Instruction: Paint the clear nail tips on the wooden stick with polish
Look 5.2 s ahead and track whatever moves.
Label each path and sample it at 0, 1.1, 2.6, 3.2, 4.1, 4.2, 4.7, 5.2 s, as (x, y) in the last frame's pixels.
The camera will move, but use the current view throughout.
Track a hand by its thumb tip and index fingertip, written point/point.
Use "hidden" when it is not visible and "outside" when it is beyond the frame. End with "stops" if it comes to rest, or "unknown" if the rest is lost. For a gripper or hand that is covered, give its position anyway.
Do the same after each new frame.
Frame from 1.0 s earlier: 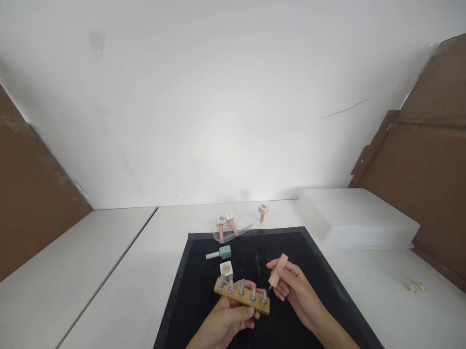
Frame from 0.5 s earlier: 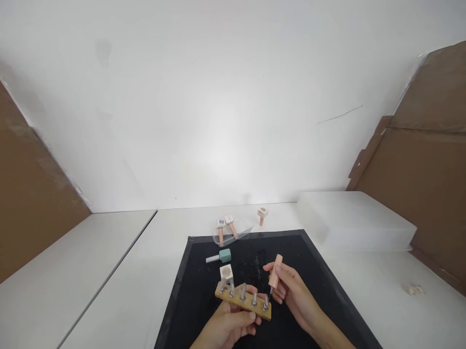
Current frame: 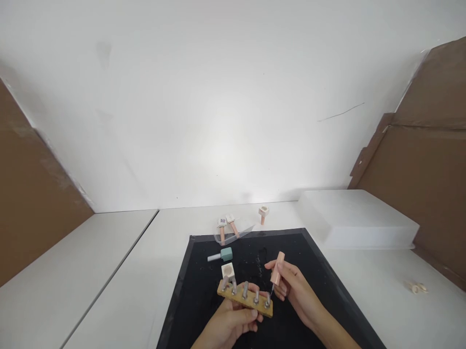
pink-handled nail polish brush: (277, 269) (281, 269) (278, 273) (278, 277) (278, 278) (278, 280) (276, 278) (279, 274)
right hand: (276, 261)/(265, 269) (280, 260)/(269, 266) (275, 272)/(267, 268) (275, 277)/(265, 271) (275, 273)/(265, 277) (275, 274)/(265, 280) (275, 273)/(263, 275) (278, 268)/(266, 269)

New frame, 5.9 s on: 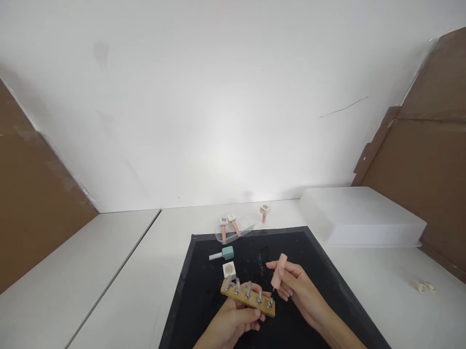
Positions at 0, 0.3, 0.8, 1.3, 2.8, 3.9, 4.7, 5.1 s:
right hand: (277, 266)/(266, 268) (274, 270)/(264, 268) (275, 270)/(268, 271) (276, 266)/(266, 265) (276, 269)/(265, 269) (270, 275)/(262, 277) (275, 268)/(265, 270) (270, 275)/(263, 279)

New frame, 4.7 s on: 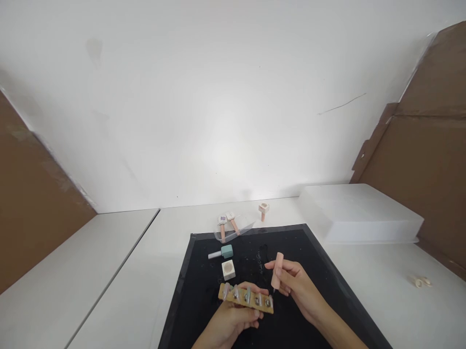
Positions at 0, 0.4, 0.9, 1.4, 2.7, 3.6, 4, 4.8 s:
wooden nail tip holder stick: (246, 299) (246, 298) (246, 299) (246, 298) (245, 293) (250, 296) (253, 301) (250, 308)
pink-handled nail polish brush: (277, 271) (274, 276) (277, 271) (273, 270) (277, 267) (276, 265) (277, 265) (272, 280)
left hand: (261, 316)/(258, 294) (262, 316)/(259, 293) (261, 315)/(258, 294) (261, 314)/(258, 293) (258, 302)/(256, 285) (259, 299)/(255, 288) (253, 289)/(255, 294) (248, 291)/(256, 301)
right hand: (274, 265)/(264, 268) (269, 272)/(262, 277) (273, 266)/(264, 268) (270, 272)/(263, 269) (276, 259)/(265, 266) (275, 258)/(266, 262) (275, 260)/(266, 264) (273, 279)/(264, 281)

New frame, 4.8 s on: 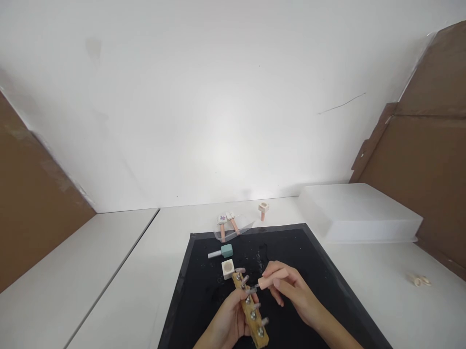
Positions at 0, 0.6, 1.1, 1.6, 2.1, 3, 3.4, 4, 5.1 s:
right hand: (273, 278)/(264, 281) (268, 282)/(260, 288) (270, 276)/(265, 290) (269, 286)/(259, 289) (270, 279)/(266, 293) (269, 283)/(263, 291) (270, 280)/(265, 288) (269, 281)/(264, 290) (269, 284)/(261, 291)

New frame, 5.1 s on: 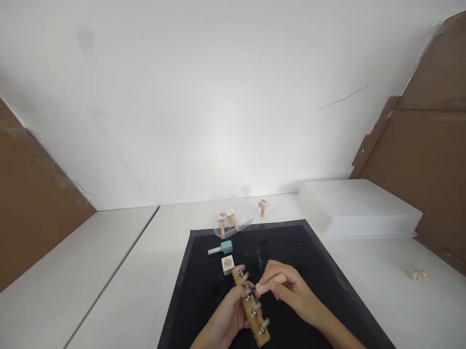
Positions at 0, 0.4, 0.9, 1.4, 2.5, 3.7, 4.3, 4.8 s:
left hand: (250, 289)/(255, 293) (249, 290)/(255, 294) (250, 288)/(254, 292) (251, 293)/(256, 294) (253, 294)/(254, 292) (255, 300)/(260, 299) stops
right hand: (268, 280)/(260, 287) (267, 278)/(261, 287) (267, 284)/(256, 288) (266, 278)/(262, 290) (267, 278)/(264, 290) (272, 274)/(266, 285) (274, 282)/(266, 291) (277, 278)/(271, 294)

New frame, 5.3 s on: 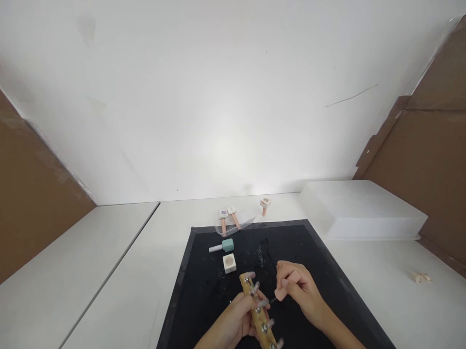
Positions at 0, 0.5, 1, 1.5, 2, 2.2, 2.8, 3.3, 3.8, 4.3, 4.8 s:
right hand: (280, 275)/(279, 295) (280, 275)/(278, 292) (287, 278)/(281, 292) (281, 284)/(275, 295) (278, 285)/(276, 296) (279, 284)/(277, 293) (277, 288)/(274, 298) (273, 288)/(271, 302) (275, 286)/(275, 301) (279, 280)/(279, 296) (275, 283)/(273, 298)

